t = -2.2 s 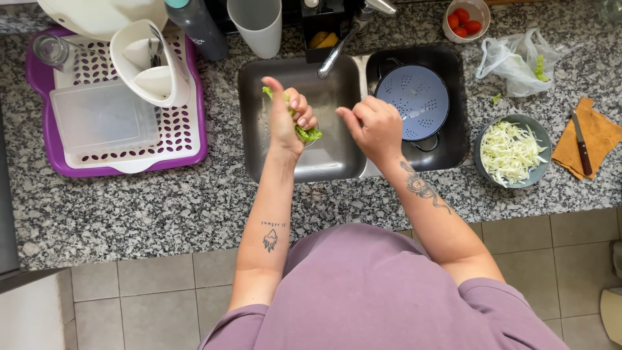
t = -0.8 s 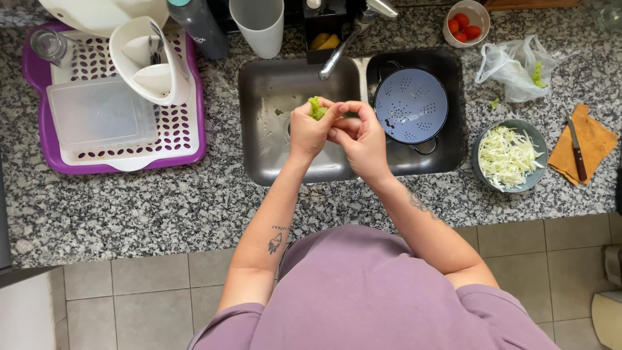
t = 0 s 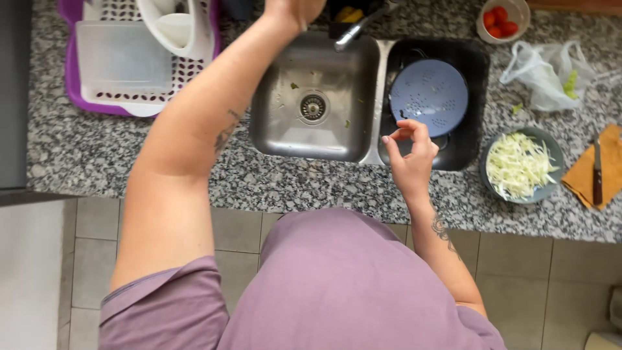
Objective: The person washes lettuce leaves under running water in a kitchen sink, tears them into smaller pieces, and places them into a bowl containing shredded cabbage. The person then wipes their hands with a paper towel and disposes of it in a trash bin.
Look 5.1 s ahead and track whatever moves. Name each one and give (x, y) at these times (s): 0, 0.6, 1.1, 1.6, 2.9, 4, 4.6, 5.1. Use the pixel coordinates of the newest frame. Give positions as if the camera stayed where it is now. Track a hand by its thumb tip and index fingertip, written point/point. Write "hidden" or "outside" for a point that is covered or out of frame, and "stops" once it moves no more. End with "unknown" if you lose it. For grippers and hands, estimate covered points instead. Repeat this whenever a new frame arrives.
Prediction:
bunch of green lettuce leaves: hidden hidden (272, 48) (339, 144) (575, 161) (555, 183) (547, 182) (553, 176)
small knife with brown wooden handle: (597, 170) (597, 170) (597, 170) (597, 170) outside (613, 162) (613, 154) outside
right hand: (385, 137)/(399, 126) (425, 186)/(420, 192) (450, 257)/(442, 260) (537, 323)/(526, 323) outside/(618, 168) (614, 163)/(597, 167) (604, 169)/(602, 157) outside

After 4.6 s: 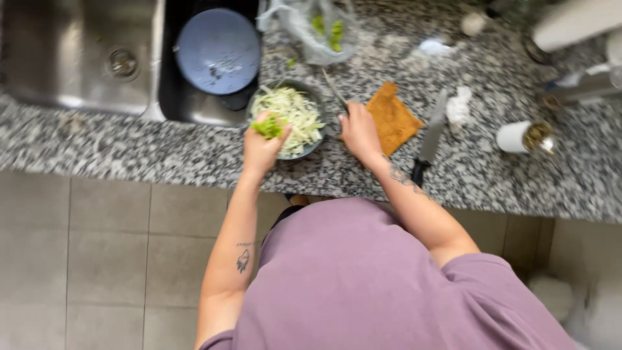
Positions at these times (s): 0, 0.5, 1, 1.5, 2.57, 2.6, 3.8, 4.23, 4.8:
bunch of green lettuce leaves: (267, 126) (278, 122) (280, 122) (277, 121) (281, 120) (283, 121) (248, 121) (260, 127) (280, 122)
small knife with brown wooden handle: (342, 101) (351, 113) (353, 115) (283, 107) (280, 109) (279, 109) (282, 105) (285, 107) (269, 115)
left hand: (289, 127)/(282, 123) (304, 121)/(293, 130) (306, 128)/(293, 124) (297, 125)/(288, 125) (290, 123)/(282, 116) (289, 124)/(282, 118) (267, 118)/(258, 111) (278, 128)/(271, 123) (287, 130)/(283, 133)
right hand: (340, 117)/(344, 107) (411, 141)/(419, 143) (354, 126)/(357, 117) (283, 129)/(293, 123) (280, 127)/(294, 124) (277, 134)/(295, 126) (290, 122)/(305, 112) (281, 134)/(295, 117) (271, 135)/(291, 125)

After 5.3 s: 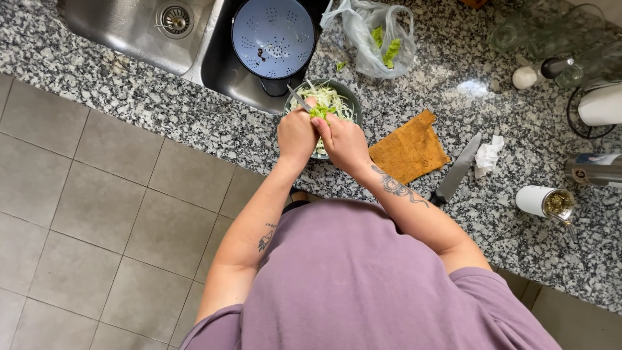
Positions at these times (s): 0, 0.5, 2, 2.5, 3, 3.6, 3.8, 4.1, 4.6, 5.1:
bunch of green lettuce leaves: (320, 113) (305, 114) (315, 108) (296, 122) (310, 130) (323, 120) (326, 118) (318, 121) (312, 130) (317, 123)
small knife with brown wooden handle: (309, 108) (328, 95) (308, 104) (343, 137) (318, 117) (317, 111) (313, 114) (327, 120) (316, 119) (314, 113)
left hand: (319, 119)/(315, 111) (316, 116)/(310, 115) (316, 118)/(311, 114) (312, 123)/(300, 118) (327, 137)/(314, 133) (324, 128)/(320, 128) (325, 127)/(325, 127) (316, 123)/(315, 120) (327, 131)/(314, 129) (319, 133)/(309, 108)
right hand: (313, 120)/(325, 130) (333, 113)/(346, 115) (315, 111)/(325, 138) (353, 95)/(340, 139) (304, 150)/(328, 135) (318, 130)/(333, 127) (318, 129)/(335, 131) (327, 112)/(333, 139) (305, 146)/(326, 137) (312, 133)/(324, 125)

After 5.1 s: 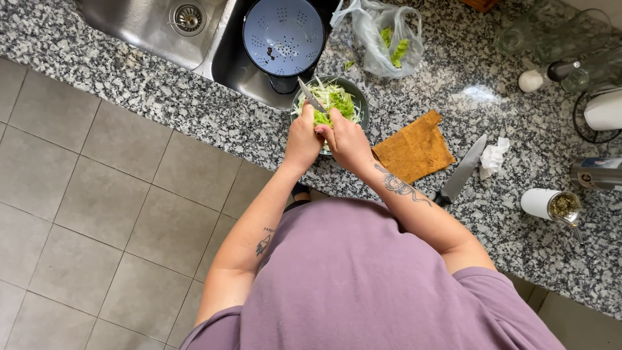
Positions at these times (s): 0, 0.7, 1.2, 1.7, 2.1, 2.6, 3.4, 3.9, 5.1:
bunch of green lettuce leaves: (322, 119) (321, 120) (319, 119) (325, 115) (329, 116) (328, 117) (318, 121) (335, 116) (331, 112)
left hand: (324, 128)/(314, 104) (324, 123)/(316, 113) (327, 127)/(322, 110) (319, 137)/(329, 103) (321, 115)/(326, 117) (321, 114)/(324, 110) (313, 119)/(311, 110) (327, 120)/(322, 116) (321, 114)/(319, 112)
right hand: (317, 126)/(329, 120) (324, 108)/(335, 138) (317, 127)/(330, 129) (322, 123)/(337, 120) (325, 126)/(331, 108) (325, 124)/(329, 135) (328, 117)/(334, 137) (330, 125)/(342, 136) (324, 122)/(340, 130)

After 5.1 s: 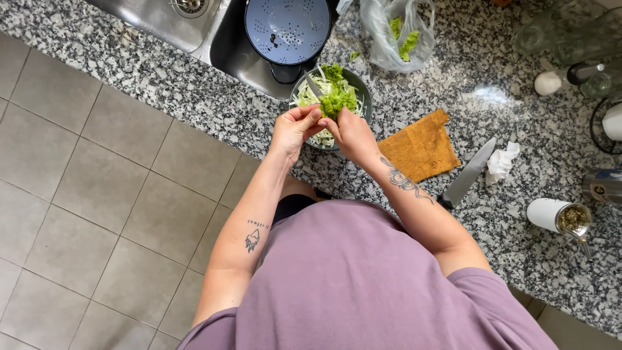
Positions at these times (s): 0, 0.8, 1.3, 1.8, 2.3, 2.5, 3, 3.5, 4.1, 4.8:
small knife with brown wooden handle: (320, 96) (317, 101) (314, 98) (311, 100) (320, 103) (330, 122) (330, 125) (336, 134) (358, 93) (356, 97)
left hand: (320, 108)/(319, 106) (321, 107)/(320, 106) (317, 109)/(313, 105) (321, 108)/(314, 106) (326, 111)/(320, 108) (327, 115)/(317, 106) (335, 118)/(323, 107) (312, 94)/(304, 87) (302, 118)/(304, 93) (320, 117)/(320, 106)
right hand: (323, 116)/(340, 125) (328, 109)/(332, 134) (317, 118)/(334, 130) (322, 118)/(335, 135) (331, 107)/(335, 129) (332, 101)/(335, 129) (362, 88)/(327, 126) (356, 104)/(329, 140) (351, 119)/(356, 108) (352, 120)/(356, 106)

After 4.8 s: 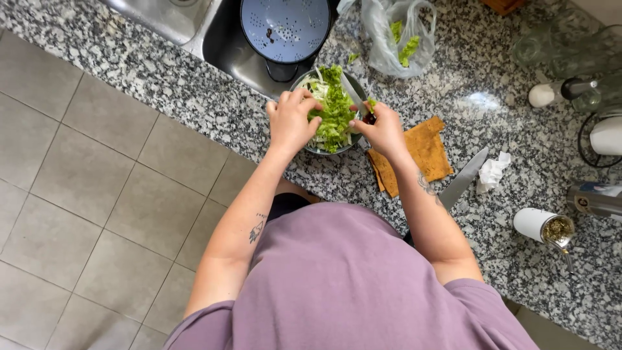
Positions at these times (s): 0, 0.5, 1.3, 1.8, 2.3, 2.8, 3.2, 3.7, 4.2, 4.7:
small knife with brown wooden handle: (358, 100) (389, 103) (367, 99) (349, 108) (354, 125) (356, 125) (402, 115) (408, 130) stops
left hand: (318, 118)/(319, 106) (332, 82)/(336, 73) (314, 106)/(316, 95) (322, 140)/(321, 124) (348, 113)/(348, 109) (318, 104)/(316, 101) (328, 139)/(324, 132) (312, 102)/(318, 96) (306, 133)/(304, 117) (304, 103)/(308, 86)
right hand: (351, 122)/(355, 109) (374, 119)/(376, 112) (357, 122)/(359, 111) (351, 122)/(354, 111) (349, 136)/(347, 119) (369, 138)/(364, 124) (407, 132)/(410, 111) (349, 116)/(345, 109) (343, 132)/(339, 123) (346, 103)/(348, 102)

